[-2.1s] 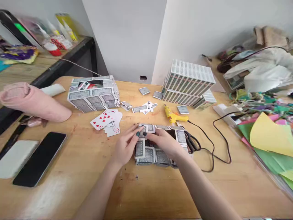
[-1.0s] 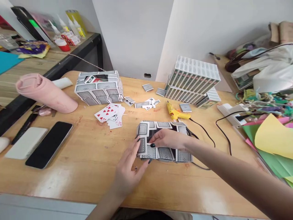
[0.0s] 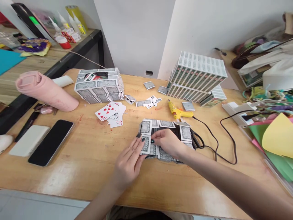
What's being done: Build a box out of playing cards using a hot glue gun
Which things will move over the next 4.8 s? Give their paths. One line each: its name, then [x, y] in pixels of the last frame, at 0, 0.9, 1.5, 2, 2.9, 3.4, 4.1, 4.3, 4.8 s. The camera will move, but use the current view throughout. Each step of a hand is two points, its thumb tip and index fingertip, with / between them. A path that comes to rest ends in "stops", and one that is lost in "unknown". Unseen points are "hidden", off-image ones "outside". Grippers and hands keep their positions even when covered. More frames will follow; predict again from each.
small playing-card strip: [159, 100] [159, 100] [159, 100] [159, 100] [159, 100] [159, 100] [159, 100] [159, 100] [160, 112]
left hand: [143, 155]/[146, 142] [144, 156]/[146, 142] [143, 154]/[145, 145] [143, 154]/[144, 145] [142, 154]/[143, 145] [143, 144]/[149, 128] [140, 144]/[148, 132] [140, 143]/[149, 132] [137, 140]/[148, 132]
right hand: [153, 143]/[148, 143] [153, 143]/[149, 141] [142, 152]/[141, 146] [142, 151]/[142, 143] [146, 148]/[145, 145] [148, 138]/[145, 135] [152, 138]/[146, 140] [159, 114]/[157, 120] [156, 101]/[155, 100]

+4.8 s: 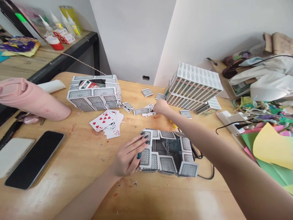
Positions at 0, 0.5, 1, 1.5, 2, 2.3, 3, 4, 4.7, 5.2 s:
yellow hot glue gun: [175, 126] [175, 126] [175, 126] [175, 126] [175, 126] [175, 126] [176, 121] [185, 131] [189, 133] [193, 131]
small playing-card strip: [160, 123] [163, 144] hidden hidden hidden [160, 151] [139, 125] [144, 127] [147, 129] [148, 130]
left hand: [138, 155]/[149, 147] [137, 155]/[148, 146] [138, 156]/[148, 147] [139, 155]/[149, 146] [140, 153]/[145, 142] [137, 149]/[142, 143] [137, 130]/[136, 127] [143, 132]/[138, 120] [145, 136]/[139, 124] [144, 140]/[139, 126]
right hand: [155, 110]/[154, 108] [168, 145]/[164, 148] [153, 147]/[148, 147] [148, 150]/[147, 147] [149, 148]/[147, 148] [166, 151]/[160, 149] [184, 125]/[175, 117] [176, 139]/[182, 149] [178, 140]/[182, 147] [182, 137]/[201, 152]

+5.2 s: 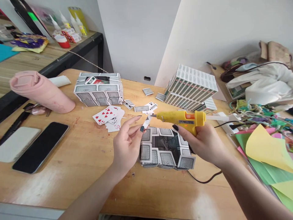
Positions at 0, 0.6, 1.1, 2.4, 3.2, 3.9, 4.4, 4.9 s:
yellow hot glue gun: [186, 120] [181, 115] [170, 118] stops
small playing-card strip: [147, 122] [148, 122] [142, 125] [165, 138] hidden hidden hidden hidden
left hand: [144, 130]/[140, 118] [142, 132]/[138, 120] [137, 133]/[132, 123] [137, 144]/[139, 138] [141, 150]/[148, 138] [140, 149]/[147, 140] stops
right hand: [177, 128]/[193, 142] [176, 120]/[180, 121] [180, 119]/[170, 113] [170, 141]/[167, 143] [157, 149]/[155, 155] [150, 148]/[148, 145] [148, 147]/[147, 145] [150, 147]/[146, 142]

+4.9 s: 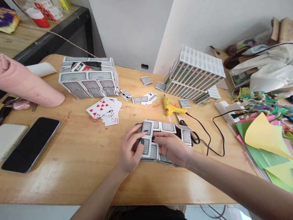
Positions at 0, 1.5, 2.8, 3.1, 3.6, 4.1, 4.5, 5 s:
yellow hot glue gun: [171, 108] [171, 108] [171, 108] [171, 108] [170, 108] [178, 101] [197, 117] [182, 117]
left hand: [141, 143]/[147, 134] [139, 136]/[144, 131] [139, 137]/[144, 131] [136, 136]/[139, 128] [148, 144]/[146, 124] [154, 130]/[155, 123] [148, 124]/[148, 119] [147, 123]/[149, 119]
right hand: [151, 141]/[146, 136] [145, 134]/[145, 130] [150, 128]/[149, 128] [175, 135]/[169, 132] [177, 114]/[170, 107] [179, 107]/[179, 102] [192, 116]/[188, 128] [176, 118]/[178, 127]

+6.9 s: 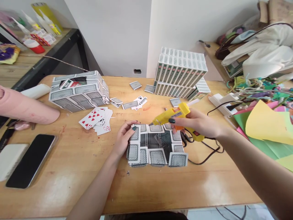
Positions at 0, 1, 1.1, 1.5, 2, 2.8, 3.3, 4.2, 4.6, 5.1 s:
open-topped box of playing cards: [156, 146] [153, 146] [153, 146] [154, 145] [154, 145] [155, 145] [154, 146] [155, 146] [160, 150] [158, 151]
yellow hot glue gun: [178, 117] [167, 111] stops
left hand: [135, 128]/[137, 124] [135, 129]/[137, 123] [135, 129]/[137, 124] [137, 130]/[139, 123] [138, 128]/[140, 123] [139, 129]/[141, 123] [139, 129]/[141, 124] [137, 130]/[139, 122] [140, 142]/[141, 125] [132, 151]/[134, 131]
right hand: [171, 122]/[174, 129] [159, 134]/[155, 135] [150, 139]/[147, 141] [145, 132]/[146, 127] [142, 130]/[143, 130] [142, 131]/[143, 128] [141, 131]/[143, 126] [143, 134]/[141, 134] [159, 158]/[153, 144] [187, 138]/[179, 129]

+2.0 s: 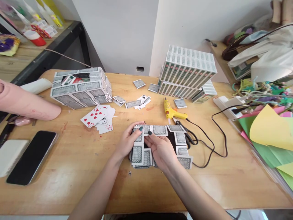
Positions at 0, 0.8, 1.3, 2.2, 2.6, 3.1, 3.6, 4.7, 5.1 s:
open-topped box of playing cards: [159, 147] [159, 148] [159, 148] [159, 148] [164, 152] [161, 153] [142, 145] [150, 149] [150, 149]
left hand: [142, 129]/[144, 123] [143, 129]/[145, 123] [143, 130]/[145, 124] [141, 131]/[143, 123] [144, 144]/[145, 125] [136, 153]/[138, 131] [117, 148]/[118, 130] [139, 113]/[139, 114] [134, 119]/[135, 120]
right hand: [147, 132]/[148, 131] [147, 132]/[148, 129] [146, 132]/[148, 128] [148, 136]/[146, 135] [166, 163]/[159, 146] [192, 142]/[183, 132] [167, 126]/[160, 120] [181, 121]/[174, 111] [176, 116]/[172, 109]

